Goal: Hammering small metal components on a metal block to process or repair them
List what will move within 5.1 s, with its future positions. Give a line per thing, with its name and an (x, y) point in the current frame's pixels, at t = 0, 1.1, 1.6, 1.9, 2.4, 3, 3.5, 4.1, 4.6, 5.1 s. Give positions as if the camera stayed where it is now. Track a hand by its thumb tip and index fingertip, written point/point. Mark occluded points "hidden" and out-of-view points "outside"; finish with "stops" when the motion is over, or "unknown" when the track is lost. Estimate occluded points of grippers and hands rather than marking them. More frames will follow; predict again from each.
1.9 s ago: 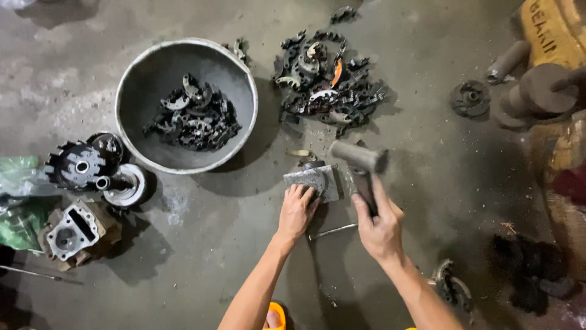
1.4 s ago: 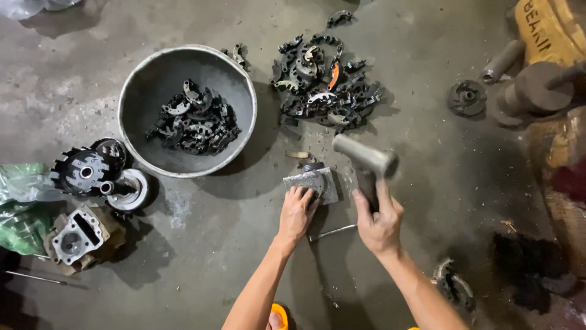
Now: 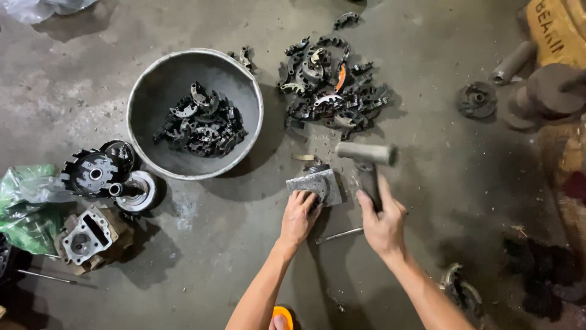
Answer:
steel hammer: (367, 168) (372, 190) (358, 199) (360, 178) (368, 182) (416, 172) (414, 172) stops
thin steel chisel: (339, 236) (339, 236) (339, 236) (339, 236) (339, 236) (339, 236) (339, 236) (339, 236) (334, 229) (329, 156)
curved metal clutch shoe: (317, 189) (312, 189) (305, 194) (310, 194) (313, 194) (327, 191) (363, 177) (367, 176) (363, 181) (363, 181)
left hand: (323, 208)/(318, 199) (315, 197)/(312, 193) (306, 201)/(305, 189) (310, 198)/(305, 192) (315, 199)/(305, 198) (315, 200)/(308, 197) (355, 204)/(357, 192) (348, 194)/(359, 179) (355, 219)/(356, 214) (346, 161)/(343, 149)
right hand: (361, 192)/(369, 170) (369, 212)/(375, 196) (361, 223)/(367, 195) (361, 208)/(372, 177) (353, 204)/(364, 187) (419, 197)/(424, 179) (416, 197)/(423, 183) (416, 199)/(422, 181) (416, 198)/(421, 181) (411, 199)/(420, 187)

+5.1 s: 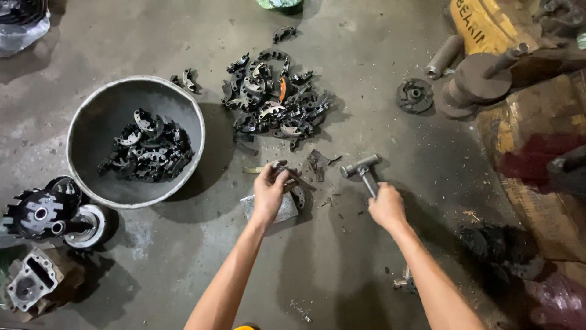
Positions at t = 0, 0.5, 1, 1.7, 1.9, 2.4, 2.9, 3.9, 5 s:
steel hammer: (366, 175) (373, 199) (348, 193) (343, 191) (341, 184) (346, 167) (348, 177) (336, 188) (362, 173)
thin steel chisel: (280, 170) (301, 179) (307, 181) (303, 182) (305, 183) (315, 178) (288, 174) (306, 192) (318, 187)
left hand: (290, 174)/(286, 163) (310, 181)/(307, 171) (312, 182)/(312, 175) (306, 185)/(309, 175) (303, 187)/(310, 174) (311, 182)/(317, 179) (299, 175)/(301, 171) (305, 197)/(315, 185) (314, 191)/(322, 186)
right hand: (369, 202)/(378, 189) (354, 203)/(361, 210) (345, 210)/(345, 197) (343, 215)/(346, 190) (344, 208)/(346, 181) (343, 186)/(343, 167) (350, 194)/(351, 177) (341, 208)/(342, 186) (358, 190)/(362, 172)

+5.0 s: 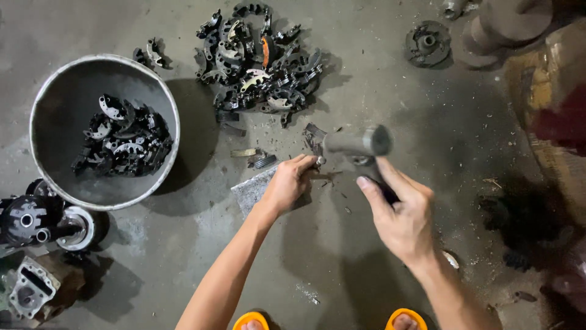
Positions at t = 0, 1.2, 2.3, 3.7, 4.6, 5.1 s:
steel hammer: (363, 156) (354, 175) (377, 162) (370, 154) stops
thin steel chisel: (316, 163) (312, 166) (320, 165) (322, 211) (320, 231) (320, 231)
curved metal clutch shoe: (294, 180) (294, 180) (294, 180) (294, 180) (291, 193) (288, 176)
left hand: (311, 172)/(320, 165) (306, 182)/(315, 171) (311, 173)/(317, 170) (312, 209)/(316, 205) (291, 198)/(286, 185) (302, 185)/(299, 181)
right hand: (359, 177)/(364, 155) (359, 199)/(363, 174) (375, 183)/(383, 160) (375, 174)/(378, 151) (370, 175)/(379, 163) (371, 173)/(379, 163)

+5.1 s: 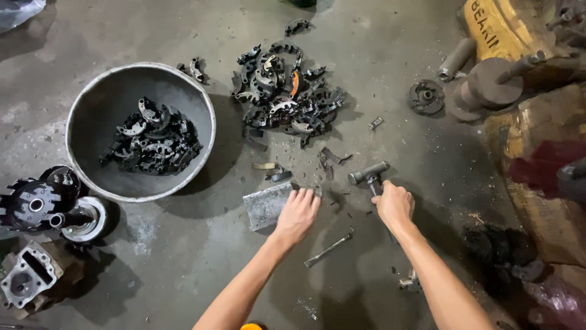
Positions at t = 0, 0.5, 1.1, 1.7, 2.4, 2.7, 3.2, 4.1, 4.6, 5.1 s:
steel hammer: (373, 182) (374, 182) (376, 179) (375, 176) (379, 192) (402, 165) (360, 171) (376, 184) (377, 197) (378, 199)
thin steel chisel: (329, 249) (329, 249) (341, 238) (308, 158) (323, 173) (331, 172) (322, 174) (326, 229) stops
curved metal clutch shoe: (309, 192) (302, 186) (305, 192) (305, 192) hidden hidden hidden (297, 195) (301, 213) (282, 215)
left hand: (317, 203)/(314, 200) (306, 208)/(307, 183) (336, 246)/(337, 241) (315, 172)/(311, 162) (318, 184)/(322, 182) (315, 183)/(327, 178) (314, 187)/(324, 183) (291, 187)/(293, 184) (294, 206)/(299, 202) (277, 222)/(273, 203)
right hand: (375, 200)/(382, 192) (377, 200)/(383, 192) (380, 199)/(387, 193) (380, 197)/(386, 187) (369, 206)/(370, 214) (391, 185)/(392, 168) (364, 187)/(365, 175) (376, 207)/(384, 191) (373, 207)/(382, 193) (376, 209)/(385, 196)

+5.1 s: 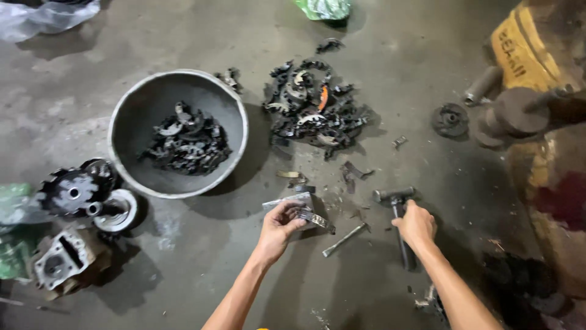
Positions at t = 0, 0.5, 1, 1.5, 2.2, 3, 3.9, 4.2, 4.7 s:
steel hammer: (399, 213) (406, 214) (400, 213) (404, 199) (402, 206) (383, 199) (357, 190) (345, 183) (364, 187)
curved metal clutch shoe: (311, 217) (253, 223) (177, 156) hidden hidden hidden hidden hidden hidden
curved metal clutch shoe: hidden hidden hidden (282, 119) (296, 202) (321, 201) (322, 201) (319, 201) (315, 201)
left hand: (306, 224)/(302, 205) (252, 227)/(255, 221) (182, 177)/(171, 155) (284, 130)/(283, 125) (279, 215)/(285, 204) (318, 215)/(302, 192) (316, 207)/(306, 202) (315, 206)/(304, 203) (314, 209)/(310, 204)
right hand: (396, 223)/(406, 211) (403, 225)/(414, 225) (395, 225)/(410, 233) (401, 219)/(415, 230) (396, 224)/(412, 228) (380, 229)/(384, 240) (347, 215)/(353, 212) (348, 215)/(355, 210) (362, 220)/(365, 235)

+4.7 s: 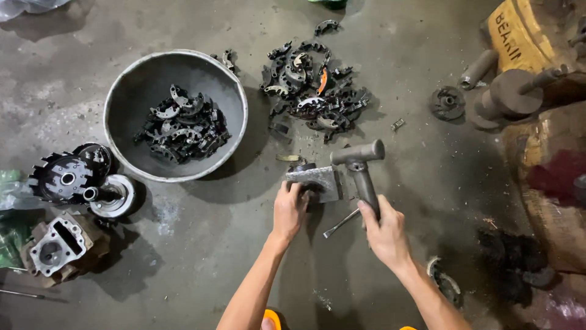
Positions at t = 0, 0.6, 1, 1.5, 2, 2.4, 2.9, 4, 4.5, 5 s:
steel hammer: (361, 171) (352, 188) (348, 177) (348, 175) (378, 159) (346, 169) (346, 161) (407, 185) (356, 192) (368, 180)
curved metal clutch shoe: (310, 188) (312, 188) (313, 182) (313, 183) (311, 185) (312, 183) (310, 182) (310, 187) (309, 183) (303, 167)
left hand: (310, 196)/(305, 191) (319, 201)/(307, 194) (317, 201)/(311, 193) (317, 202)/(310, 194) (317, 203)/(310, 196) (315, 203)/(309, 194) (314, 203)/(308, 196) (310, 205)/(306, 194) (315, 202)/(308, 194) (305, 209)/(304, 203)
right hand: (359, 203)/(362, 218) (354, 220)/(357, 216) (345, 208)/(351, 209) (346, 203)/(352, 202) (361, 193)/(367, 198) (344, 200)/(351, 202) (343, 193)/(352, 199) (405, 209)/(414, 206) (345, 217)/(353, 215) (366, 205)/(369, 216)

